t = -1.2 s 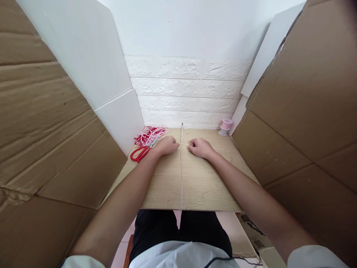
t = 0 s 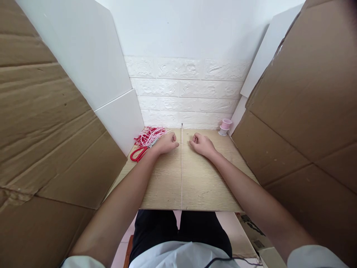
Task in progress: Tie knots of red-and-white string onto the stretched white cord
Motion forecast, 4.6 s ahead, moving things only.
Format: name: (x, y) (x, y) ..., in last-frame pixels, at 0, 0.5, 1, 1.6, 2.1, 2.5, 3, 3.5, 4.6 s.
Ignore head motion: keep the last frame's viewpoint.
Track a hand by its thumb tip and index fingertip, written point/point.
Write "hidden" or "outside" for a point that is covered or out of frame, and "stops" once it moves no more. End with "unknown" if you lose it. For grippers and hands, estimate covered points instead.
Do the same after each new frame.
left hand: (176, 144)/(175, 142) (177, 144)/(180, 141) (179, 143)/(181, 146) (181, 145)/(183, 143) (182, 145)/(182, 146) (184, 145)/(183, 147) (184, 144)/(182, 147) (183, 147)/(180, 149) (186, 147)/(179, 150)
right hand: (191, 142)/(194, 143) (190, 142)/(188, 143) (194, 141)/(193, 140) (188, 142)/(187, 144) (182, 147)/(185, 150) (183, 149)/(187, 151) (186, 147)/(187, 150) (181, 147)/(186, 151) (188, 146)/(190, 148)

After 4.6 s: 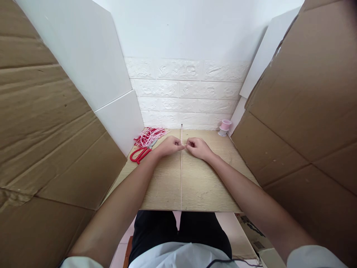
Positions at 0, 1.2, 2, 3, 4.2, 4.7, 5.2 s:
thin pale pink string: (184, 147) (184, 145) (184, 145) (185, 145) (189, 141) stops
left hand: (186, 147)/(179, 150) (186, 149)/(180, 152) (185, 149)/(179, 152) (185, 144)/(176, 149) (182, 141)/(172, 145) (178, 145)/(171, 147) (173, 147)/(171, 147)
right hand: (188, 147)/(190, 149) (189, 146)/(188, 148) (188, 146)/(188, 149) (189, 148)/(192, 150) (204, 141)/(204, 141) (207, 139)/(205, 139) (206, 138)/(204, 140)

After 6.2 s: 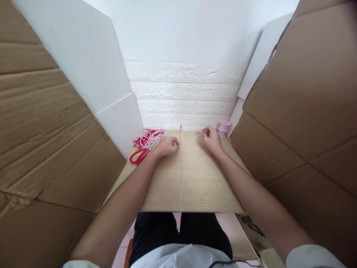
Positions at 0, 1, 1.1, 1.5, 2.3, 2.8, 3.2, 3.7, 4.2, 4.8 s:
thin pale pink string: (189, 142) (184, 147) (184, 145) (185, 144) (187, 148) (186, 149) (186, 149) (185, 151) stops
right hand: (204, 134)/(203, 132) (189, 151)/(184, 148) (191, 148)/(187, 145) (196, 147)/(190, 143) (188, 150)/(186, 149) (189, 152)/(182, 150) (188, 152)/(185, 152) (188, 152)/(187, 153) (185, 151)/(186, 151) (184, 150)/(185, 150)

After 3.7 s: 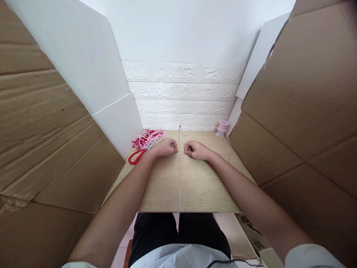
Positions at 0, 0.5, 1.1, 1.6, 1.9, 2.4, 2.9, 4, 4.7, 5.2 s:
thin pale pink string: (184, 151) (182, 151) (182, 150) (180, 146) (178, 143) (178, 144) (178, 144) (181, 148) stops
left hand: (177, 152)/(177, 151) (179, 154)/(179, 154) (181, 151)/(180, 153) (170, 137)/(170, 136) (160, 128)/(160, 127) (156, 127)/(161, 133) (154, 125)/(157, 135) (176, 153)/(168, 155) stops
right hand: (186, 153)/(186, 153) (184, 151)/(185, 151) (183, 151)/(184, 150) (185, 151)/(185, 151) (184, 151)/(185, 151) (184, 151)/(185, 152) (184, 151)/(185, 152) (189, 142)/(190, 145) (189, 142)/(190, 145) (190, 143)/(194, 149)

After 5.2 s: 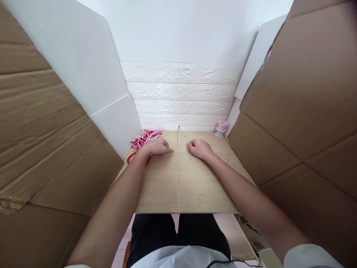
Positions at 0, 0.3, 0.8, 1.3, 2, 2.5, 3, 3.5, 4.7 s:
left hand: (174, 154)/(167, 154) (175, 154)/(168, 153) (174, 155)/(169, 153) (174, 155)/(172, 153) (174, 155)/(172, 154) (176, 152)/(174, 152) (175, 151)/(173, 152) (174, 151)/(174, 154) (172, 148)/(167, 151)
right hand: (189, 144)/(193, 150) (184, 145)/(186, 148) (186, 145)/(190, 150) (184, 153)/(185, 153) (186, 153)/(188, 154) (184, 154)/(185, 152) (184, 153)/(185, 152) (185, 152)/(186, 154) (186, 149)/(189, 152)

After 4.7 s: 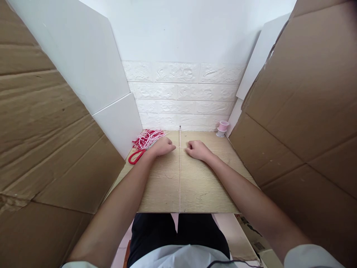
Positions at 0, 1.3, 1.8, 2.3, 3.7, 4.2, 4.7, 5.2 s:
left hand: (173, 148)/(168, 150) (175, 145)/(174, 148) (176, 145)/(173, 149) (176, 146)/(174, 149) (179, 141)/(175, 149) stops
right hand: (187, 149)/(190, 151) (185, 148)/(185, 149) (185, 147)/(186, 148) (186, 147)/(185, 146) (184, 149)/(181, 146) stops

